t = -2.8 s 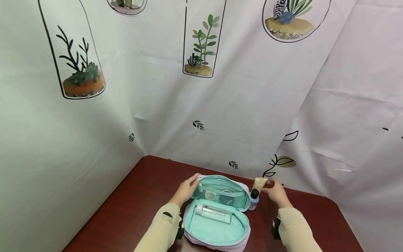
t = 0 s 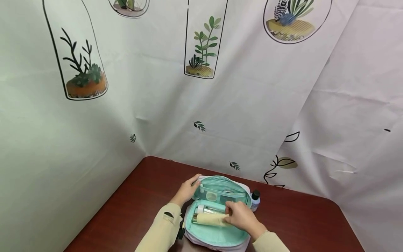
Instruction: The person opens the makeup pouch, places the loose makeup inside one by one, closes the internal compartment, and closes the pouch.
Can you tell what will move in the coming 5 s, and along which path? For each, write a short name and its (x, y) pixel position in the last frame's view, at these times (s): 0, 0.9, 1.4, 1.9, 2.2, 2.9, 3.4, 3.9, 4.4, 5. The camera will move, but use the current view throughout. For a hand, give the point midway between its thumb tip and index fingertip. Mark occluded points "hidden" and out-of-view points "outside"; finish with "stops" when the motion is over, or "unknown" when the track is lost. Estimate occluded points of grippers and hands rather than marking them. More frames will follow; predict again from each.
blue bottle with black cap: (254, 202) (254, 202) (256, 204) (243, 206) (211, 222) (209, 234) (217, 233) stops
right hand: (223, 222) (253, 195) (255, 201) (243, 200) (215, 219) (217, 242) (247, 198) stops

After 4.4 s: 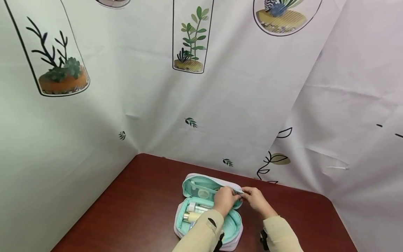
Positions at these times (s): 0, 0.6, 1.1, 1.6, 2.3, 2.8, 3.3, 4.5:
left hand: (237, 202) (234, 201) (229, 200) (224, 200) (213, 197) (207, 196) (194, 194) (182, 187)

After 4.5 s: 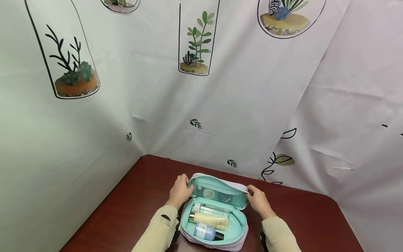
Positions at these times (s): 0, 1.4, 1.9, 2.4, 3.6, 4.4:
lilac makeup pouch with mint lining: (215, 213) (222, 208) (224, 208) (224, 209) (224, 209) (224, 206)
left hand: (187, 187) (194, 199) (216, 206) (217, 207) (219, 206) (219, 203)
right hand: (244, 197) (249, 206) (251, 202) unknown

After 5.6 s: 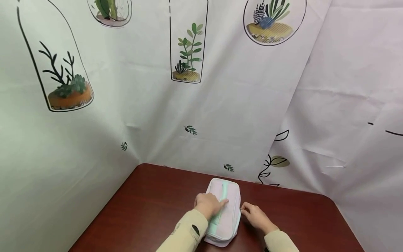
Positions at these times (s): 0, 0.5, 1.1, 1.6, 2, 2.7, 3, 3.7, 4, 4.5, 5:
lilac makeup pouch with mint lining: (222, 212) (220, 211) (220, 210) (218, 205) (218, 205) (216, 205) (216, 205) (214, 204) (214, 204) (214, 204) (216, 211)
left hand: (217, 202) (219, 212) (220, 209) (219, 202) (212, 209) (217, 210) (218, 207) (220, 204) (221, 204) (191, 186) (193, 218)
right hand: (240, 215) (240, 216) (240, 215) (244, 220) (245, 218) (246, 215) (247, 214) (240, 226) (237, 228) (241, 221) (240, 200)

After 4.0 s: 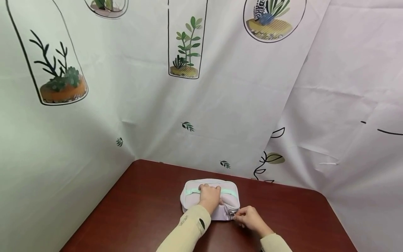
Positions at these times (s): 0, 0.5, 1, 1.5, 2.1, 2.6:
lilac makeup pouch with mint lining: (210, 200) (211, 200) (213, 208) (216, 209) (221, 204) (221, 201)
left hand: (217, 201) (188, 183) (190, 215) (198, 188) (191, 186) (191, 198)
right hand: (233, 224) (238, 217) (236, 196) (234, 227) (244, 209) (248, 197)

